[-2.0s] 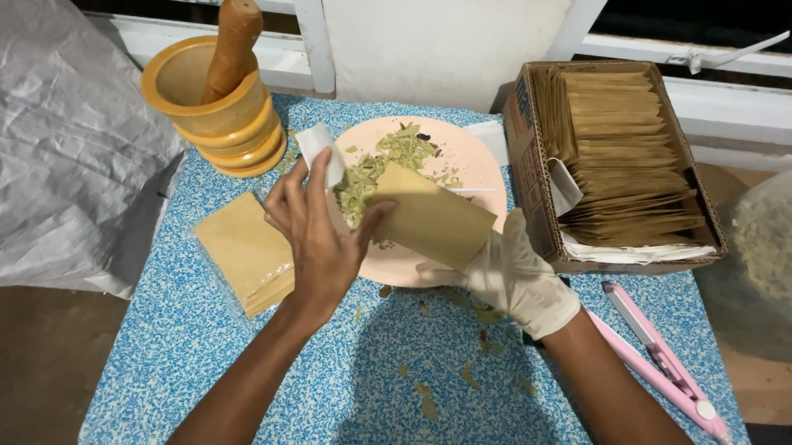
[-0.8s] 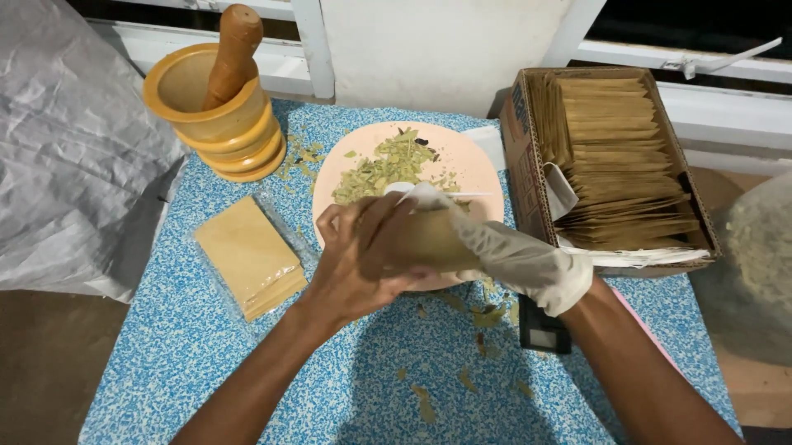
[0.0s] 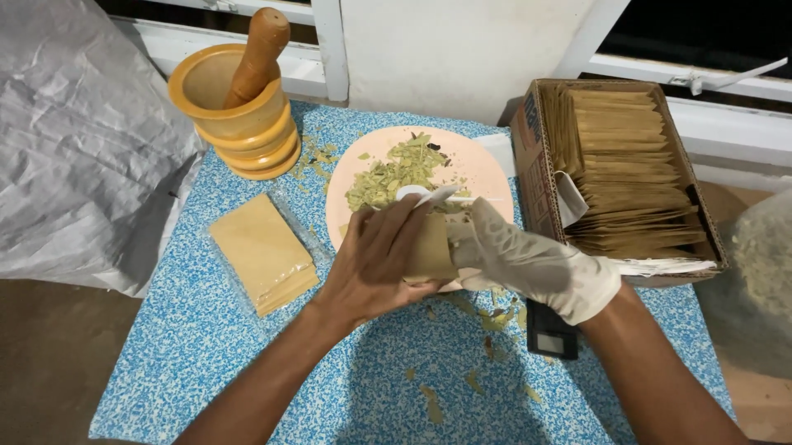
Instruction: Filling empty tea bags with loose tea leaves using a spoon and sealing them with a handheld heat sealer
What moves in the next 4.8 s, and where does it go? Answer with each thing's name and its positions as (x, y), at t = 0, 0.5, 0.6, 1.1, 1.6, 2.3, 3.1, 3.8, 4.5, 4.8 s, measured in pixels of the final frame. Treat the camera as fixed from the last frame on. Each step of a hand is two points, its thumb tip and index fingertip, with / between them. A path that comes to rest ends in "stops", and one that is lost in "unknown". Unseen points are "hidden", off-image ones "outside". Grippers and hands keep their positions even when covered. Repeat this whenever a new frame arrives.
white tea bag: (437, 195) (442, 202) (448, 202) (442, 200) (446, 205) (483, 190) (465, 214) (461, 227) (453, 233) (454, 231)
left hand: (444, 274)/(429, 205) (440, 272)/(426, 207) (442, 277)/(428, 211) (441, 273)/(425, 206) (445, 280)/(429, 212) (439, 261)/(412, 201) (439, 258)/(400, 200) (444, 264)/(409, 205) (437, 265)/(413, 207) (434, 262)/(412, 204)
right hand: (493, 239)/(466, 249) (484, 208)/(468, 197) (485, 209)/(473, 190) (444, 262)/(431, 247) (470, 230)/(462, 200) (479, 208)/(484, 197) (452, 233)/(460, 233) (453, 229)/(467, 231) (455, 238)/(464, 240) (463, 233)/(471, 239)

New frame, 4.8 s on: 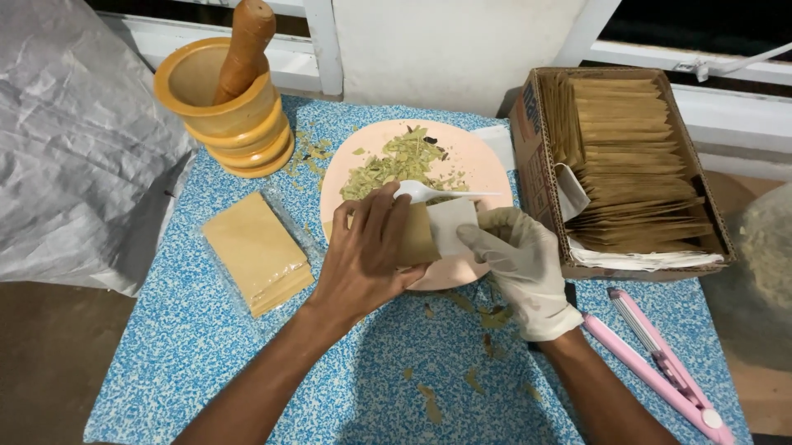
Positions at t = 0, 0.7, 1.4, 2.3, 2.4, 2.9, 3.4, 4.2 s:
brown kraft paper pouch: (412, 236) (414, 241) (413, 242) (428, 284) (429, 285) (433, 293) stops
left hand: (431, 259)/(408, 200) (431, 265)/(419, 203) (433, 267)/(419, 203) (446, 324)/(451, 247) (446, 324)/(452, 247) (447, 332)/(457, 258) (441, 328)/(456, 260) (448, 329)/(458, 267)
right hand: (461, 229)/(469, 235) (444, 254)/(449, 239) (492, 221)/(477, 207) (479, 298)/(451, 287) (479, 299)/(455, 287) (480, 304)/(458, 289) (488, 301)/(470, 281) (482, 304)/(472, 263)

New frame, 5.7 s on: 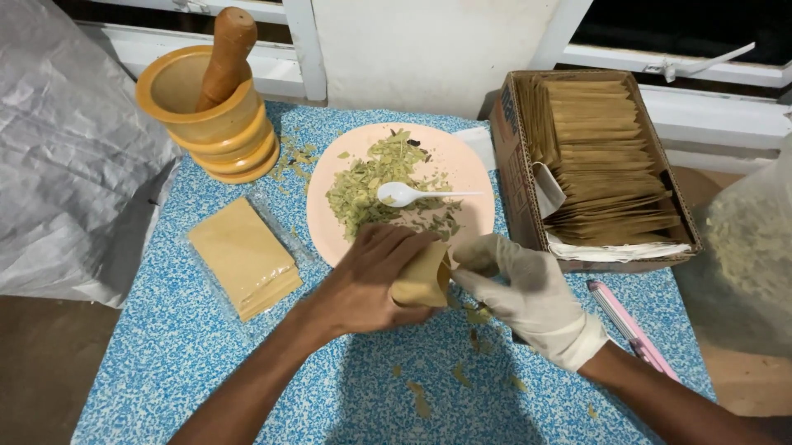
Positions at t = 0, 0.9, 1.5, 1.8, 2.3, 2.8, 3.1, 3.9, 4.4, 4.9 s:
brown kraft paper pouch: (418, 278) (418, 282) (418, 275) (417, 278) (423, 288) (423, 281) (414, 263) (411, 256) (417, 255) (410, 275)
left hand: (435, 312)/(440, 239) (440, 315)/(441, 239) (439, 313)/(440, 236) (439, 316)/(442, 237) (441, 324)/(448, 248) (433, 312)/(442, 244) (431, 295)/(429, 225) (435, 286)/(423, 207) (449, 321)/(435, 207) (419, 260)/(398, 207)
right hand: (452, 281)/(448, 271) (462, 291)/(434, 289) (481, 271)/(457, 274) (465, 281)/(446, 278) (459, 291)/(446, 284) (468, 302)/(469, 308) (474, 278)/(468, 287) (393, 269)/(394, 230) (400, 271)/(398, 250) (417, 283)/(411, 255)

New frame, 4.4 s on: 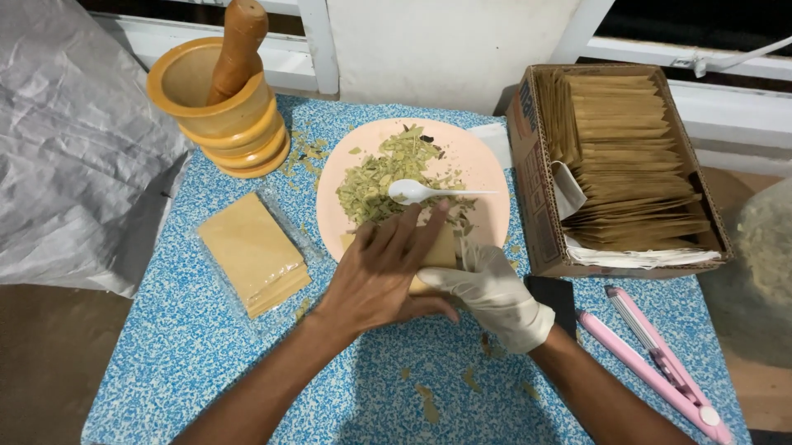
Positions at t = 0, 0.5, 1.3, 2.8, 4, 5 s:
brown kraft paper pouch: (428, 257) (420, 277) (450, 266) (434, 280) (439, 277) (440, 274)
left hand: (460, 325)/(448, 207) (430, 262)/(410, 206) (428, 244)/(425, 248) (433, 246)/(425, 256) (425, 240)/(413, 253) (420, 239)/(421, 249)
right hand: (411, 273)/(408, 251) (428, 286)/(422, 256) (480, 245)/(471, 239) (444, 254)/(447, 247) (446, 253)/(450, 243) (445, 247)/(453, 242)

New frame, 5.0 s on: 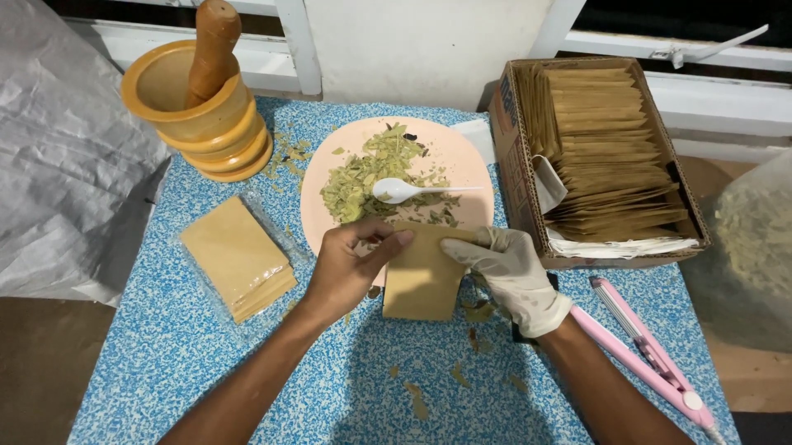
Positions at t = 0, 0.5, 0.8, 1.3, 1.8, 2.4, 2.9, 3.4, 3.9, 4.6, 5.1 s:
brown kraft paper pouch: (426, 272) (429, 270) (427, 268) (423, 261) (418, 261) (415, 257) (410, 258) (413, 257) (416, 262) (423, 267) (424, 268)
pink handheld heat sealer: (636, 352) (636, 352) (636, 352) (636, 352) (636, 352) (636, 352) (624, 338) (608, 323) (479, 246) (459, 241) (460, 245)
left hand: (405, 237)/(407, 247) (406, 236)/(403, 248) (404, 233)/(406, 246) (404, 237)/(408, 235) (403, 236)/(403, 234) (398, 229)/(403, 229) (396, 226)/(402, 229) (397, 227)/(404, 228) (403, 234)/(408, 234) (412, 237)/(414, 239) (416, 241)/(421, 240)
right hand: (430, 244)/(438, 239) (439, 241)/(442, 234) (442, 234)/(443, 232) (437, 242)/(443, 231) (435, 239)/(440, 231) (532, 318)/(536, 309) (593, 343)/(620, 330) (595, 341)/(603, 282) (468, 270)/(469, 262) (439, 267)/(457, 253) (436, 278)/(437, 262)

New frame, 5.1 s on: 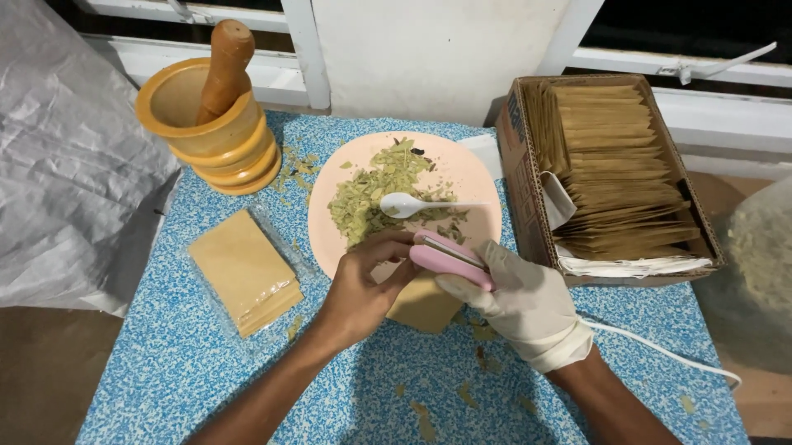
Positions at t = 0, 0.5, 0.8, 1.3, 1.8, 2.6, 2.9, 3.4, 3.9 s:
pink handheld heat sealer: (468, 263) (469, 264) (468, 265) (468, 266) (471, 266) (475, 267) (476, 267) (476, 265) (488, 260)
right hand: (443, 295)/(444, 278) (448, 298)/(454, 280) (450, 299)/(459, 281) (450, 296)/(464, 278) (455, 293)/(473, 280) (452, 283)/(480, 285) (453, 283)/(481, 283) (454, 277)/(483, 284) (465, 266)/(491, 277)

